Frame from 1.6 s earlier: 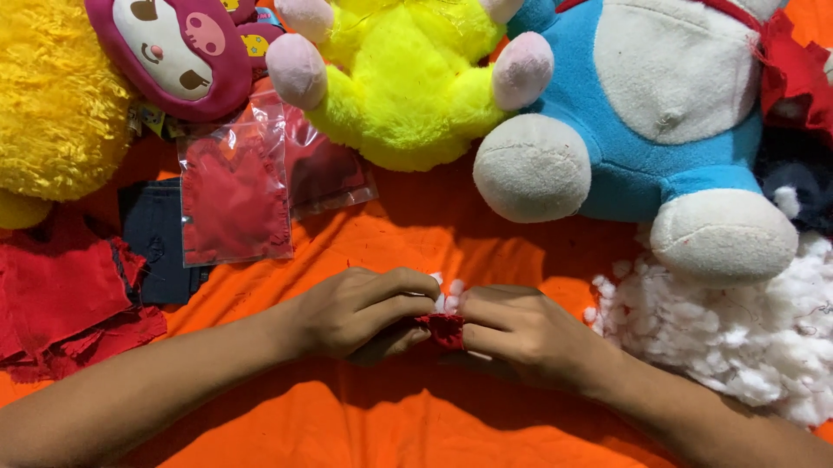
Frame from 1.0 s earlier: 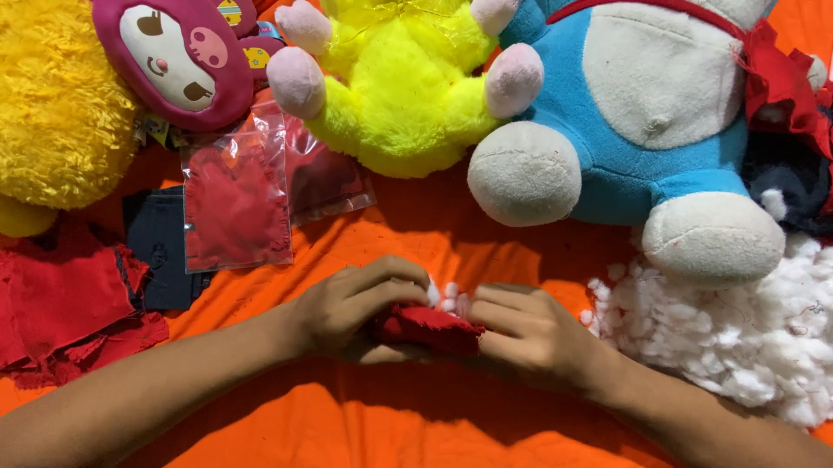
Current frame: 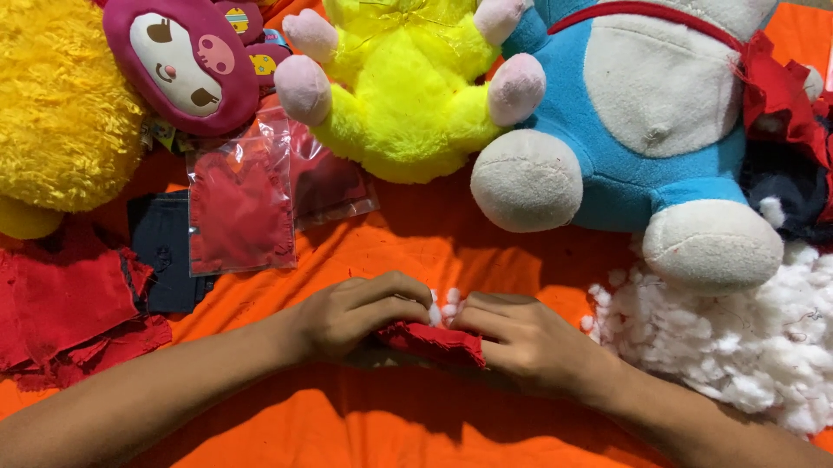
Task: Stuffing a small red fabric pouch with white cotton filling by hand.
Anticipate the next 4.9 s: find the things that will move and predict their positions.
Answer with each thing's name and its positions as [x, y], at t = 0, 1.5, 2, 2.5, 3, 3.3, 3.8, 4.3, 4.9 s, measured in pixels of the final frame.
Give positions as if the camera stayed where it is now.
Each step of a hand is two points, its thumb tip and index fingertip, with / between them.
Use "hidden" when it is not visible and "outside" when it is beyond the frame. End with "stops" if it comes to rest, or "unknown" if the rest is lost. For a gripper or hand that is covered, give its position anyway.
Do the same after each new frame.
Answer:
small red fabric pouch: [429, 343] [429, 334] [429, 330] [430, 330] [447, 357] [447, 354] [443, 357] [412, 292] [412, 298]
white cotton tuft: [442, 308] [442, 308] [442, 308] [442, 308] [463, 318] [468, 323] [470, 329] [528, 316] [512, 295]
left hand: [418, 353]/[427, 314] [417, 347]/[425, 307] [421, 344]/[425, 303] [417, 345]/[429, 297] [425, 334]/[461, 309] [414, 330]/[456, 321] [418, 365]/[451, 332] [412, 312]/[416, 255] [419, 316]/[423, 265]
right hand: [461, 349]/[461, 342] [471, 335]/[500, 340] [470, 335]/[494, 338] [469, 340]/[482, 336] [468, 329]/[467, 295] [479, 333]/[470, 312] [470, 331]/[462, 314] [514, 309]/[492, 265] [527, 293]/[512, 300]

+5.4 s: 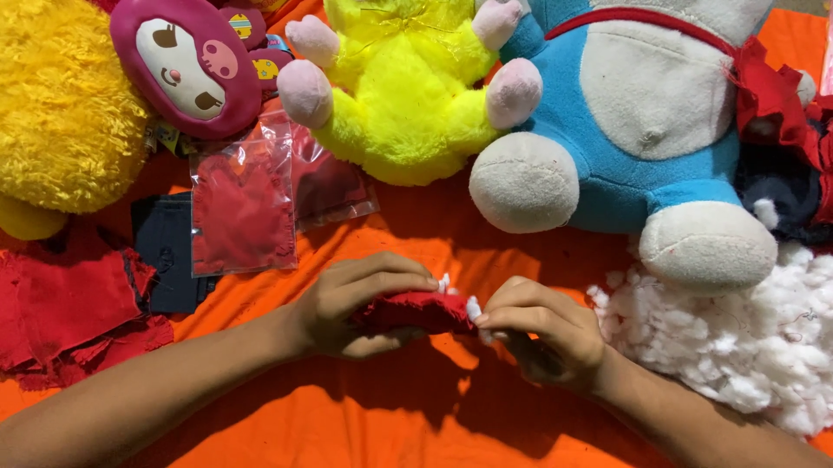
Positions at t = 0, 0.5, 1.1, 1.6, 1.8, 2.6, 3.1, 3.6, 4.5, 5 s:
small red fabric pouch: [414, 313] [417, 324] [419, 319] [414, 317] [418, 322] [426, 339] [427, 341] [419, 342] stops
left hand: [417, 332]/[430, 283] [420, 345]/[435, 299] [418, 335]/[432, 290] [424, 334]/[433, 287] [421, 338]/[435, 295] [429, 348]/[440, 311] [425, 350]/[442, 316] [417, 357]/[432, 318] [415, 363]/[431, 311] [430, 351]/[437, 311]
right hand: [494, 328]/[480, 318] [481, 337]/[470, 321] [481, 330]/[470, 322] [474, 344]/[459, 327] [478, 337]/[469, 321] [445, 372]/[473, 363] [462, 356]/[458, 351] [459, 354]/[460, 343] [461, 353]/[460, 332] [457, 339]/[451, 342]

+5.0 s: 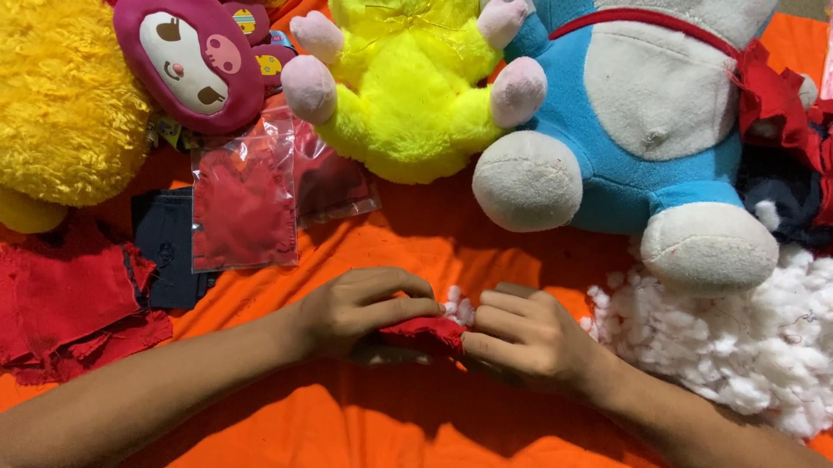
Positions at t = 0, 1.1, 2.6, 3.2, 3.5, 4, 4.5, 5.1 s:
small red fabric pouch: [423, 334] [430, 330] [428, 338] [422, 329] [422, 315] [422, 323] [420, 319] [420, 316]
left hand: [434, 348]/[441, 308] [424, 343]/[435, 307] [431, 365]/[432, 319] [429, 355]/[427, 313] [428, 336]/[423, 295] [431, 346]/[426, 305] [432, 345]/[426, 301] [435, 340]/[425, 299]
right hand: [461, 336]/[454, 339] [462, 329]/[476, 333] [465, 354]/[485, 352] [508, 386]/[470, 340] [499, 339]/[485, 313] [472, 336]/[469, 303] [456, 352]/[445, 301] [464, 348]/[454, 309]

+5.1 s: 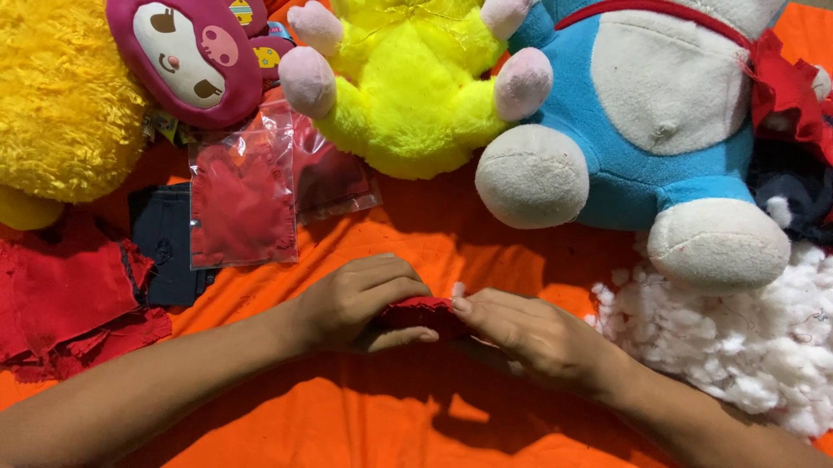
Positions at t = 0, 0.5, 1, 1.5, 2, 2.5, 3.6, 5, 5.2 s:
small red fabric pouch: [422, 315] [415, 315] [418, 319] [416, 317] [429, 320] [430, 330] [424, 325] [425, 329] [428, 330]
left hand: [436, 339]/[427, 298] [434, 340]/[426, 300] [434, 346]/[428, 302] [428, 342]/[429, 301] [429, 336]/[435, 298] [430, 348]/[446, 293] [426, 350]/[428, 308] stops
right hand: [466, 347]/[456, 308] [470, 338]/[444, 301] [470, 338]/[456, 302] [456, 362]/[453, 305] [462, 359]/[467, 332] [467, 370]/[469, 326] [485, 326]/[487, 333] [454, 332]/[465, 343] [456, 329]/[469, 340]

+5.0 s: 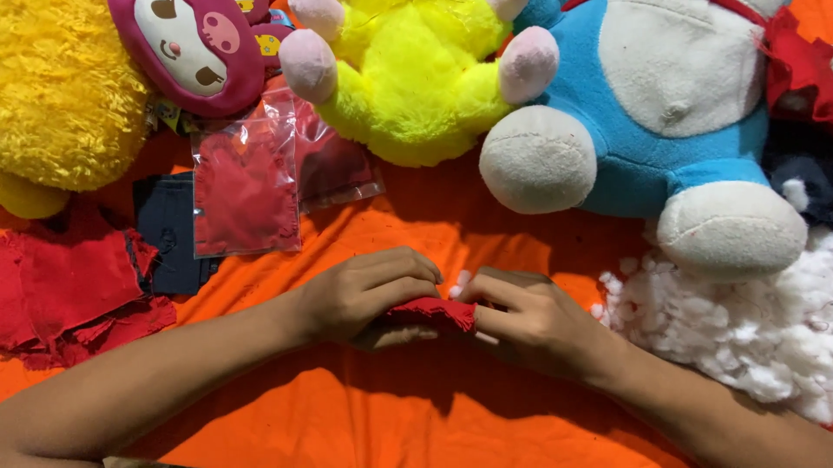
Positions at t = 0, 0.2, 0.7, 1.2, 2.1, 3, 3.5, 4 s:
small red fabric pouch: [429, 315] [432, 315] [424, 335] [450, 368] [434, 288] [434, 267] stops
left hand: [438, 327]/[441, 297] [434, 329]/[439, 293] [410, 334]/[421, 300] [440, 336]/[465, 315] [441, 308]/[430, 249] [447, 308]/[433, 235] [442, 289]/[447, 228] [449, 294]/[436, 234]
right hand: [458, 317]/[470, 328] [461, 314]/[474, 326] [500, 323]/[502, 286] [476, 315]/[486, 290] [486, 283]/[478, 276] [471, 298]/[470, 281] [475, 280]/[470, 275] [462, 306]/[467, 281]

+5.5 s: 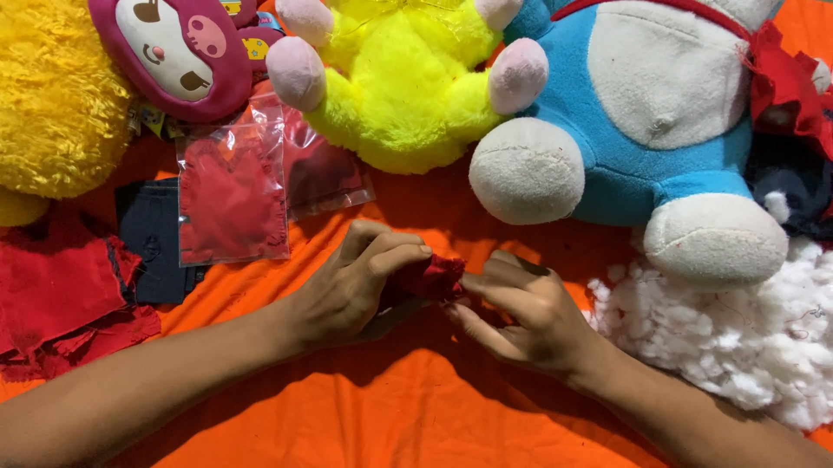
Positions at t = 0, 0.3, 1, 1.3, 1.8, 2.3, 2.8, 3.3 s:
small red fabric pouch: [424, 279] [431, 289] [431, 294] [431, 295] [429, 291] [431, 296] [416, 280] [415, 279]
left hand: [427, 288]/[433, 243] [433, 297]/[437, 251] [427, 302]/[438, 258] [428, 302]/[439, 258] [426, 304]/[437, 257] [427, 302]/[437, 262] [413, 292]/[407, 243] [415, 291]/[407, 244]
right hand: [456, 304]/[460, 290] [444, 314]/[446, 310] [451, 311]/[462, 321] [452, 316]/[469, 320] [458, 320]/[469, 320] [459, 320]/[470, 327] [534, 346]/[496, 265] [493, 295]/[523, 259]

